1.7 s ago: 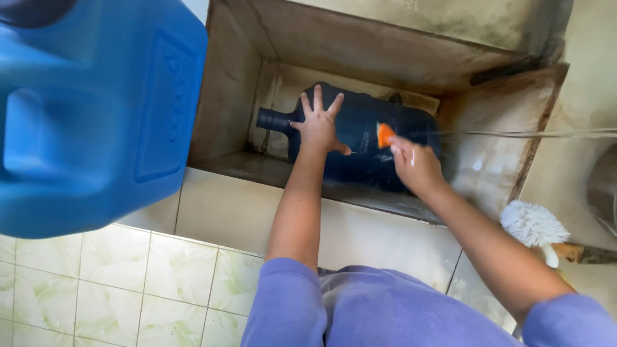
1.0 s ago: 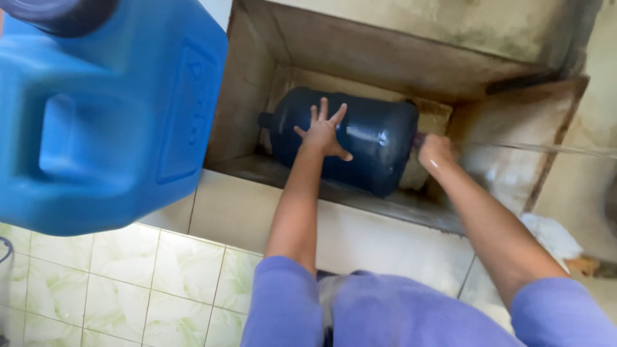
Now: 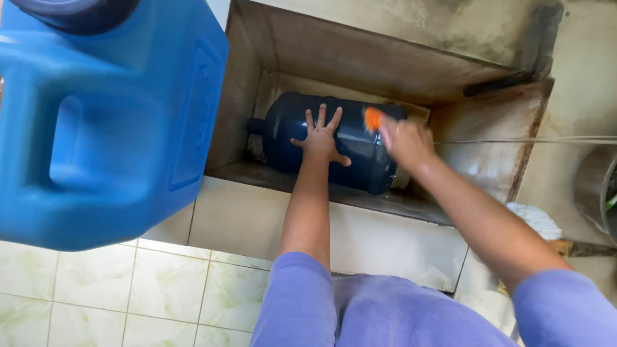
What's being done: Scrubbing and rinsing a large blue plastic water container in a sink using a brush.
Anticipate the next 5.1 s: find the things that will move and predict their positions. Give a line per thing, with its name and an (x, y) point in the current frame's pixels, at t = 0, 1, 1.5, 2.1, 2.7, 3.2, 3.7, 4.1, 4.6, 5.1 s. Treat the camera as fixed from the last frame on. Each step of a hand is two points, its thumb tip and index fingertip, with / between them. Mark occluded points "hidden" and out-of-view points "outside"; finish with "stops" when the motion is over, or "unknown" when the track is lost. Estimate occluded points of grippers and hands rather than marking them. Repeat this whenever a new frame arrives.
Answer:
dark blue round water jug: (330, 141) (331, 139) (334, 141) (331, 145) (349, 140) (355, 138) stops
orange scrub brush: (375, 120) (397, 117) (393, 106) (383, 107) (410, 128) (414, 111) (422, 109) (418, 105) (412, 110) (405, 109)
left hand: (347, 166)/(339, 106) (350, 166)/(341, 108) (352, 168)/(342, 108) (352, 151)/(335, 109) (382, 154)/(372, 113) (367, 164)/(371, 101) (369, 163)/(372, 99) stops
right hand: (382, 130)/(381, 122) (401, 128)/(402, 120) (393, 115)/(395, 113) (387, 113)/(386, 109) (412, 141)/(412, 136) (419, 121)/(418, 116) (423, 122)/(423, 120) (419, 117)/(420, 115) (413, 125)/(413, 122) (406, 115)/(406, 110)

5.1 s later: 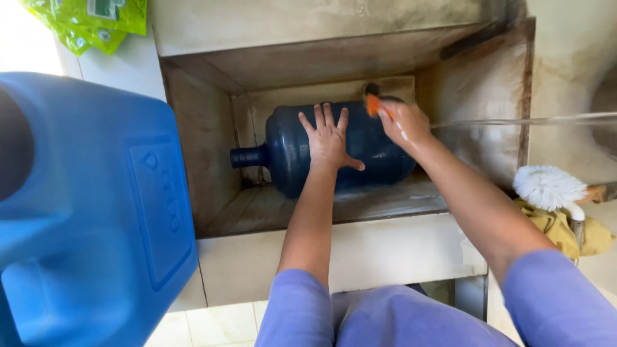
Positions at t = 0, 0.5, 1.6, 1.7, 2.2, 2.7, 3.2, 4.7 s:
orange scrub brush: (376, 107) (347, 126) (419, 138) (428, 146) (385, 125) (381, 111) (359, 109) (333, 108)
left hand: (359, 170)/(340, 106) (340, 180)/(325, 110) (361, 167)/(340, 104) (360, 171)/(341, 104) (360, 172)/(341, 106) (360, 172)/(341, 105) (357, 171)/(330, 105) (344, 177)/(311, 112)
right hand: (379, 113)/(378, 106) (353, 133)/(352, 124) (412, 153)/(410, 148) (424, 158)/(423, 144) (392, 139)/(389, 126) (386, 126)/(383, 113) (362, 123)/(361, 113) (336, 121)/(335, 112)

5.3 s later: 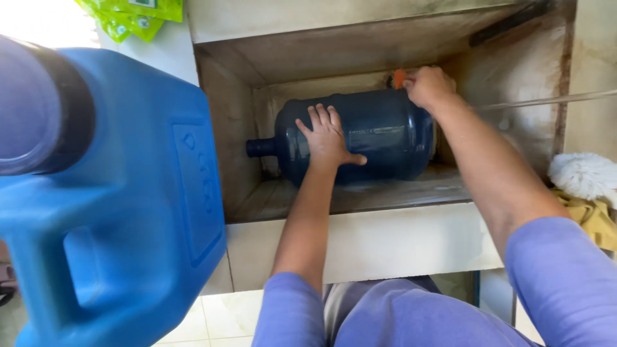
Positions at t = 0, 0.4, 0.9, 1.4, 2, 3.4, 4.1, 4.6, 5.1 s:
dark blue round water jug: (351, 138) (351, 142) (350, 134) (350, 133) (354, 132) (358, 133) (358, 138) (363, 135) (369, 128)
orange scrub brush: (401, 79) (417, 133) (420, 130) (404, 97) (391, 132) (360, 90) (378, 96) (398, 106) (381, 93)
left hand: (365, 162)/(328, 105) (385, 144)/(359, 90) (381, 155)/(361, 95) (378, 159)/(362, 93) (380, 160)/(361, 93) (353, 164)/(329, 98) (360, 137)/(328, 99) (370, 151)/(358, 110) (368, 163)/(352, 94)
right hand: (402, 85)/(406, 84) (422, 138)/(419, 129) (424, 137)/(422, 129) (411, 110)/(408, 102) (397, 140)/(394, 130) (365, 100)/(365, 93) (384, 100)/(383, 95) (401, 115)/(401, 106) (383, 101)/(383, 94)

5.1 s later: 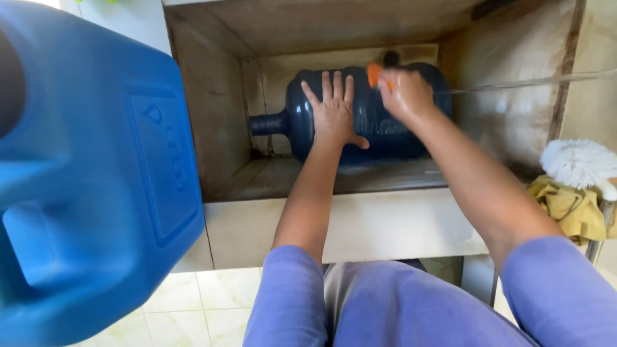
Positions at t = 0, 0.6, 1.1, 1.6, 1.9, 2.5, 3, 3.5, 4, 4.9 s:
dark blue round water jug: (363, 114) (352, 119) (346, 120) (345, 124) (343, 122) (344, 125) (344, 123) (344, 126) (346, 125) (350, 126)
orange scrub brush: (377, 76) (359, 94) (399, 75) (404, 86) (418, 125) (428, 126) (424, 119) (402, 141) (413, 138) (415, 71)
left hand: (362, 151)/(346, 77) (368, 141)/(326, 78) (366, 146)/(337, 78) (364, 148)/(336, 82) (362, 149)/(333, 83) (361, 151)/(332, 85) (364, 151)/(334, 85) stops
right hand: (379, 85)/(379, 78) (368, 107)/(368, 100) (404, 90)/(404, 82) (412, 98)/(410, 89) (430, 134)/(425, 122) (434, 131)/(432, 121) (432, 125)/(430, 115) (411, 150)/(408, 138) (420, 146)/(416, 135) (419, 76)/(417, 70)

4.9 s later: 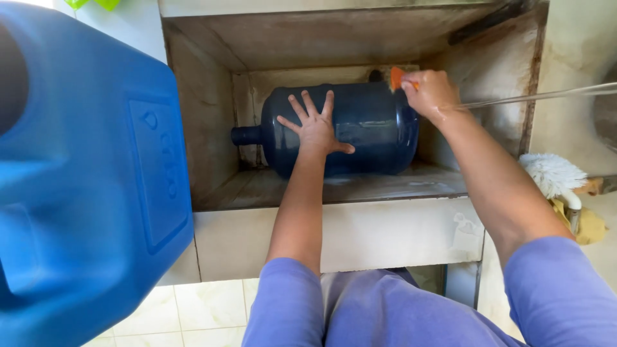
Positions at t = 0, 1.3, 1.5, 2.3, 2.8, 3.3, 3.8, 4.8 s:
orange scrub brush: (399, 80) (392, 111) (397, 136) (378, 96) (377, 90) (342, 114) (372, 84) (397, 109)
left hand: (352, 151)/(327, 89) (344, 162)/(325, 92) (344, 161)/(325, 93) (347, 160)/(329, 91) (348, 160)/(328, 91) (341, 159)/(322, 90) (342, 160)/(322, 90) (364, 124)/(336, 85)
right hand: (403, 85)/(401, 80) (399, 122)/(397, 113) (403, 141)/(401, 132) (383, 109)/(380, 102) (380, 100)/(379, 93) (351, 123)/(349, 114) (374, 96)/(373, 89) (404, 115)/(401, 110)

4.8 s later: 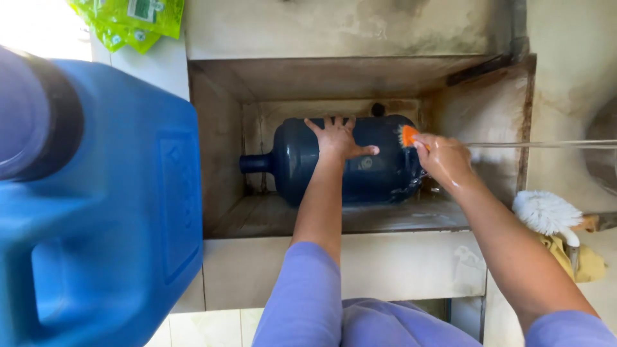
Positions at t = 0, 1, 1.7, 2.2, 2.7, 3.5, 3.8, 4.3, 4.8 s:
dark blue round water jug: (345, 161) (346, 149) (347, 150) (347, 148) (344, 148) (353, 151) (352, 153) (346, 157) (324, 149)
orange scrub brush: (410, 137) (414, 137) (404, 153) (396, 160) (400, 145) (398, 148) (356, 119) (416, 126) (403, 150)
left hand: (378, 150)/(351, 111) (361, 182)/(356, 113) (361, 183)/(358, 115) (361, 184)/(358, 116) (361, 183)/(357, 116) (352, 183)/(335, 116) (348, 183)/(330, 116) (330, 183)/(320, 117) (349, 181)/(322, 117)
right hand: (417, 143)/(414, 137) (419, 146)/(418, 140) (408, 161)/(405, 154) (399, 169)/(397, 159) (404, 154)/(401, 145) (401, 159)/(399, 150) (361, 127)/(361, 119) (422, 134)/(420, 125) (414, 162)/(412, 150)

